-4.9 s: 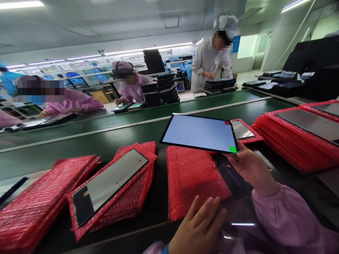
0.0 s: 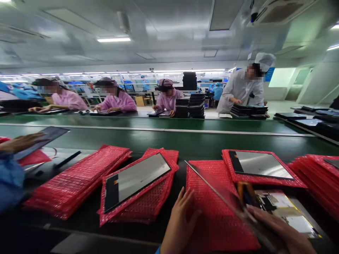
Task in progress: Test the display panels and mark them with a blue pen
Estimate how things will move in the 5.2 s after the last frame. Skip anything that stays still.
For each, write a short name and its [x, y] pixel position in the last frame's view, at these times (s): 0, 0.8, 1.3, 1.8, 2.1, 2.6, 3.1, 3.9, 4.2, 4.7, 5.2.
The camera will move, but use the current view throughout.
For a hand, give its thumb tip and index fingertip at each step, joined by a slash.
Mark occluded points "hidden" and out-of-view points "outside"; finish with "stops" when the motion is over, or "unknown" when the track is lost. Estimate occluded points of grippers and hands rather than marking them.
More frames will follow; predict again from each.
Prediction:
orange flex ribbon cable: [245, 190] [230, 196] [232, 197] [229, 190] stops
blue pen: hidden hidden hidden hidden hidden hidden outside [240, 217] [239, 218] stops
left hand: [197, 208]/[195, 190] [213, 200]/[214, 180] [215, 200]/[217, 180] [210, 182]/[211, 175] [212, 184]/[213, 179] [212, 183]/[213, 177] [213, 183]/[213, 177] [210, 185]/[213, 181] stops
right hand: [267, 232]/[253, 215] [218, 236]/[212, 222] [245, 214]/[244, 203] unknown

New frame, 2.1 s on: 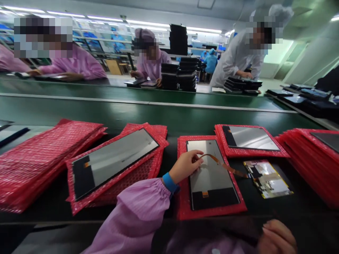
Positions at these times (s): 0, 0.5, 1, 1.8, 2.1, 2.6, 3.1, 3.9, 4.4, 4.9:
blue pen: hidden hidden [314, 253] [233, 190] [232, 191] [235, 193] [232, 193] [231, 193] [235, 193] hidden
right hand: [266, 234]/[257, 223] [248, 242]/[242, 232] outside/[294, 247] [210, 182]/[215, 197] [210, 182]/[215, 199] [214, 182]/[217, 198] [211, 183]/[214, 197] [210, 185]/[213, 198] [214, 182]/[217, 197] unknown

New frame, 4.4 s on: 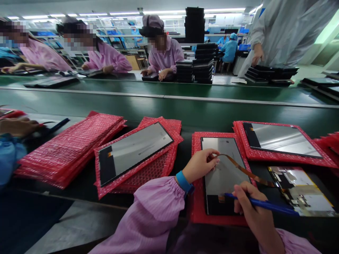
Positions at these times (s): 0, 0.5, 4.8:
red bubble-wrap sleeve: [136, 156] [136, 156] [144, 154]
left hand: [219, 161]/[221, 156] [219, 160]/[220, 154] [124, 150]/[122, 145]

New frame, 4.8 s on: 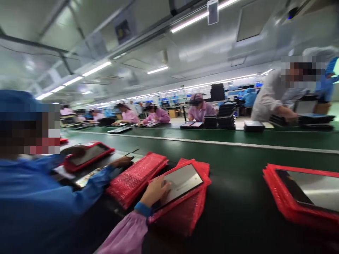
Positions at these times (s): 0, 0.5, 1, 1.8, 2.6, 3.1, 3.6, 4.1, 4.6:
black-edged display panel with silver back: [177, 185] [174, 189] [209, 197] [248, 228] [264, 236] stops
red bubble-wrap sleeve: [180, 190] [176, 194] [237, 234] [251, 234] [266, 241] stops
orange flex ribbon cable: hidden hidden outside outside [274, 221] [291, 220] [283, 223] [281, 228] [280, 230]
left hand: [168, 183]/[166, 179] [168, 177]/[163, 179] [204, 184]/[200, 179] [229, 219]/[222, 201] [243, 230]/[268, 240] [239, 236]/[231, 210] outside outside outside

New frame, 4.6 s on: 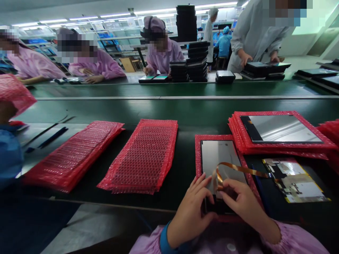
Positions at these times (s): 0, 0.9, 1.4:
left hand: [212, 221]/[214, 207] [209, 210]/[220, 205] [207, 211]/[220, 192]

